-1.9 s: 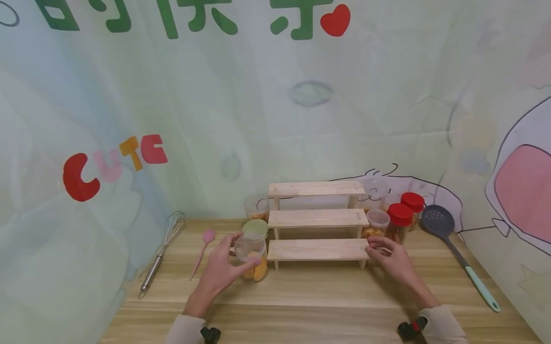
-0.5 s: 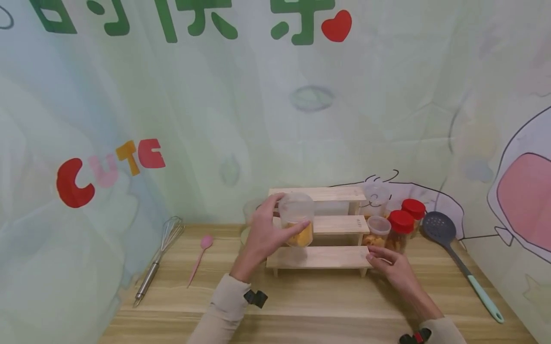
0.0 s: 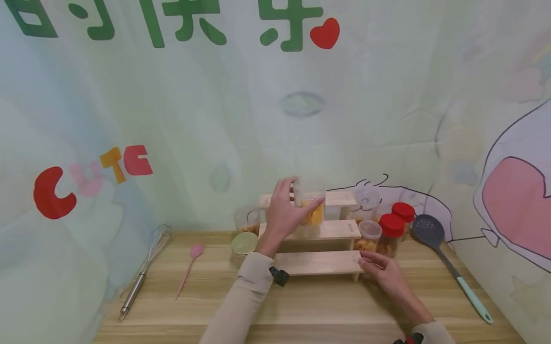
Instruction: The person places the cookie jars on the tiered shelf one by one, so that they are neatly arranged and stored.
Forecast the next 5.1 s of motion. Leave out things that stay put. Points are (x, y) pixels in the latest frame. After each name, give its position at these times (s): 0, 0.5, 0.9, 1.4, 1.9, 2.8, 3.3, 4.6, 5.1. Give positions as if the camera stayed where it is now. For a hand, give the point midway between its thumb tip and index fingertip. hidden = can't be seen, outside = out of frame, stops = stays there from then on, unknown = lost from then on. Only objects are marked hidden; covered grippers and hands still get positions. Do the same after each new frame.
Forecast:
clear jar of yellow cookies: (310, 203) (318, 188) (324, 185) (336, 182) stops
cookie jar with gold lid: (245, 252) (245, 252) (245, 252) (245, 252) (245, 252) (245, 252) (243, 251) (240, 227) (273, 200)
left hand: (301, 188) (307, 175) (312, 189) (323, 190) (318, 191) (233, 233) (238, 244) (233, 220) (266, 195)

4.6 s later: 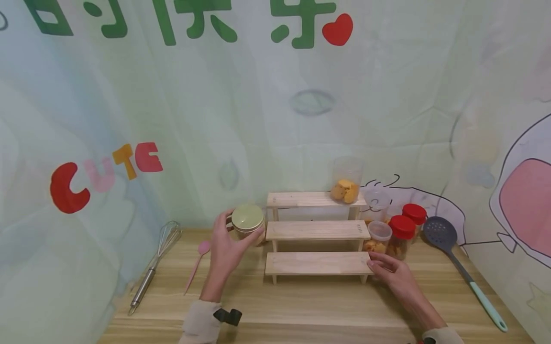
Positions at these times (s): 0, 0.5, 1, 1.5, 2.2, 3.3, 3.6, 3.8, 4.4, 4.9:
cookie jar with gold lid: (249, 226) (282, 199) (309, 187) (311, 185) stops
clear jar of brown cookies: (256, 222) (256, 222) (256, 222) (256, 222) (256, 222) (256, 222) (256, 222) (256, 224) (255, 221) (248, 210)
left hand: (241, 219) (274, 194) (299, 181) (301, 187) (302, 192) (245, 203) (243, 212) (246, 216) (247, 210) (238, 202)

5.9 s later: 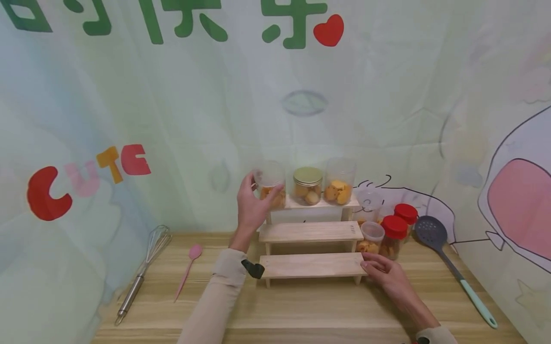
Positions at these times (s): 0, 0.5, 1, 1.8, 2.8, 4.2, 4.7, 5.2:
cookie jar with red lid: (393, 237) (393, 237) (393, 237) (393, 237) (392, 237) (375, 211) (326, 214) (299, 214)
left hand: (260, 177) (265, 182) (263, 196) (243, 224) (255, 255) stops
right hand: (350, 256) (351, 256) (350, 256) (356, 251) (385, 224) (370, 198) (318, 201) (292, 198)

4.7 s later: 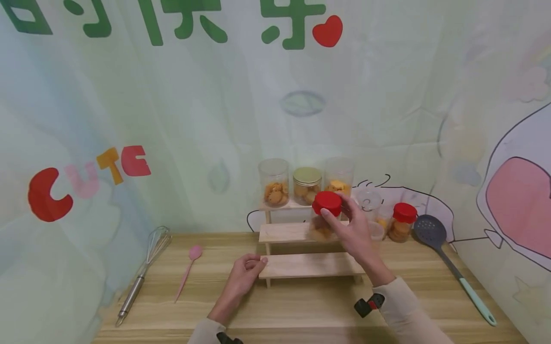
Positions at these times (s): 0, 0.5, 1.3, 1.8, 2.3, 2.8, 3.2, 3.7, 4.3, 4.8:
cookie jar with red lid: (325, 214) (299, 214) (292, 215) stops
slim cookie jar with translucent lid: (374, 238) (374, 238) (374, 238) (374, 238) (370, 240) (370, 240) (370, 241) (372, 235) (377, 221) (358, 212)
right hand: (317, 201) (291, 198) (287, 204) (341, 217) (363, 224) (361, 226) (360, 226) (365, 221) (368, 207) (350, 197)

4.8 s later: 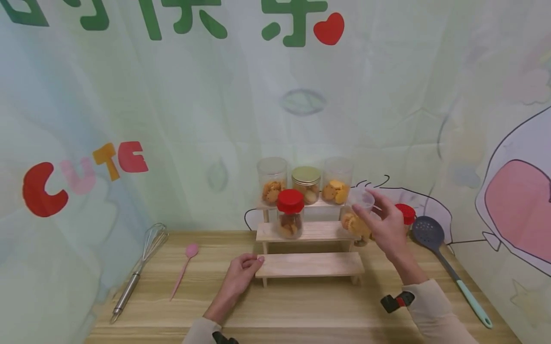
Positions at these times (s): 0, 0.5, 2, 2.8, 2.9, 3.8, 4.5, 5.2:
slim cookie jar with translucent lid: (356, 212) (330, 213) (323, 213) (312, 213) stops
right hand: (349, 197) (320, 198) (314, 200) (315, 205) (323, 207) (400, 211) (395, 209) (394, 212)

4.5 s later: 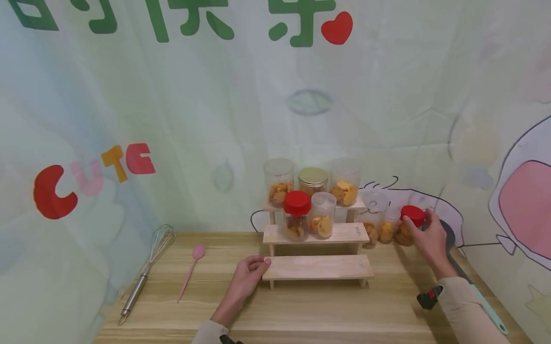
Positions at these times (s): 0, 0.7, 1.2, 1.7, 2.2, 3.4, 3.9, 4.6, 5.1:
cookie jar with red lid: (409, 226) (409, 226) (413, 226) (410, 221) (386, 219) (345, 215) stops
right hand: (404, 211) (403, 213) (407, 213) (404, 208) (380, 205) (337, 199) (333, 200) (346, 204) (376, 203)

